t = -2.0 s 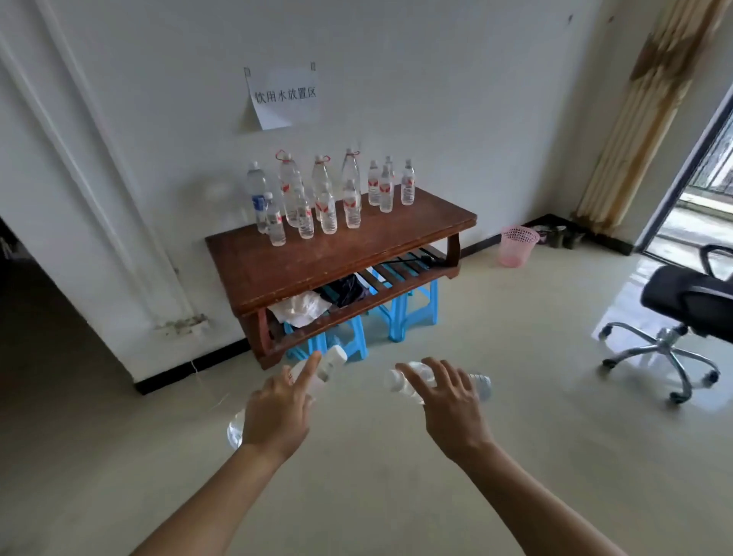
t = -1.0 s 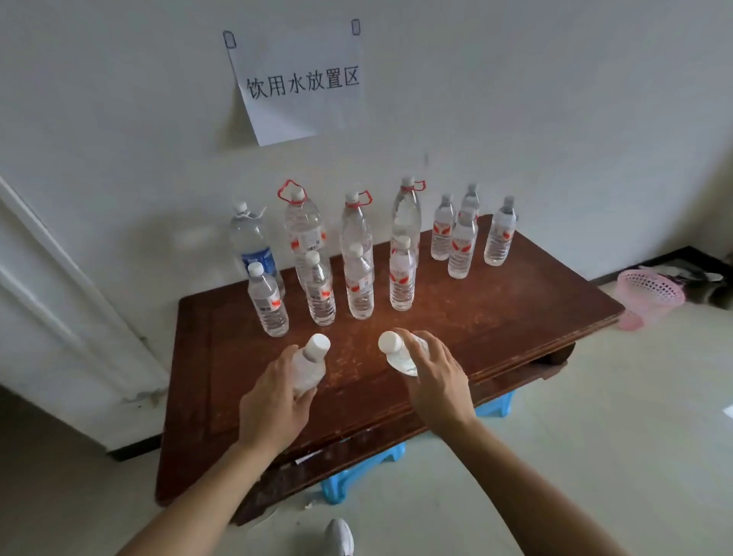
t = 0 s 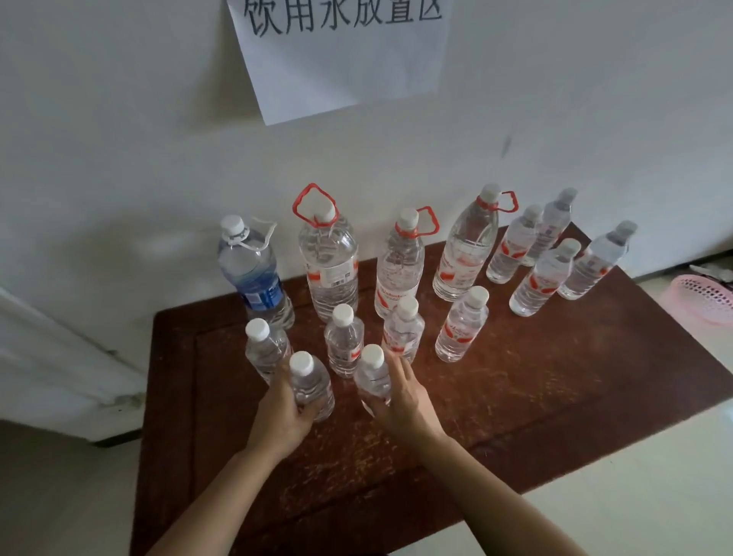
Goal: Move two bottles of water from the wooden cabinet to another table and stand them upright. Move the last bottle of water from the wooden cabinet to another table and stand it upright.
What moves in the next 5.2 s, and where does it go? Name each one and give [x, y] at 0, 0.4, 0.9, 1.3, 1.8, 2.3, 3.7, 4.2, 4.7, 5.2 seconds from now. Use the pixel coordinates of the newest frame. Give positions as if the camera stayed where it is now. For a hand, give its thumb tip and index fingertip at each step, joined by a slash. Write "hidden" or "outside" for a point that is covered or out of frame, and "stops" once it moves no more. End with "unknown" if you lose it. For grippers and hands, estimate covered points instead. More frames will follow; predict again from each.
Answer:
left hand: [327, 397]/[298, 349] [330, 398]/[302, 354] [361, 456]/[349, 444] outside unknown
right hand: [358, 391]/[377, 344] [370, 399]/[396, 352] [436, 482]/[466, 443] outside unknown

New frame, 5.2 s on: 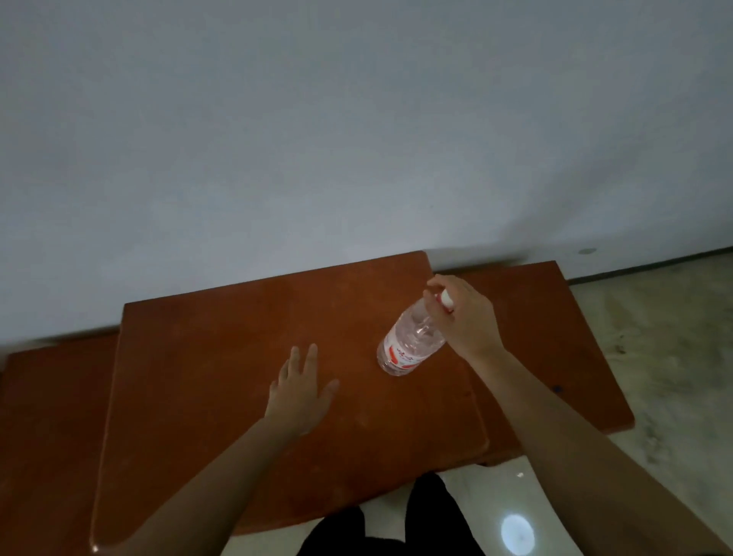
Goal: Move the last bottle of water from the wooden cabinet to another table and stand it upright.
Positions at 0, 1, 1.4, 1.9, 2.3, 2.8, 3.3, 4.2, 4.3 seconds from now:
large water bottle with red handle and red-white label: [413, 336] [433, 351] [399, 319] [232, 444] outside hidden hidden hidden hidden
left hand: [338, 379]/[311, 342] [422, 372]/[413, 328] [401, 344]/[382, 303] [248, 554]/[156, 539] unknown
right hand: [426, 292]/[429, 285] [489, 340]/[493, 317] [446, 333]/[453, 270] [317, 441]/[248, 432] unknown

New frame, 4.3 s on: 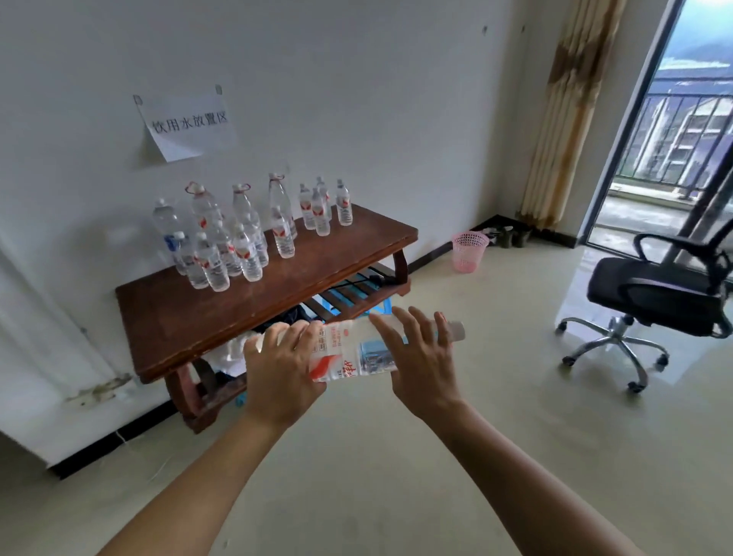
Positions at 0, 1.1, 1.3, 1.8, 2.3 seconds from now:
large water bottle with red handle and red-white label: [356, 347] [320, 203] [325, 203] [324, 201] [318, 205]
left hand: [326, 369]/[311, 330] [309, 215]/[300, 199] [315, 222]/[305, 203] [324, 223]/[313, 215] [326, 227]/[315, 218]
right hand: [397, 379]/[378, 320] [339, 212]/[326, 185] [341, 207]/[342, 177] [326, 183]/[337, 181] [314, 189]/[325, 181]

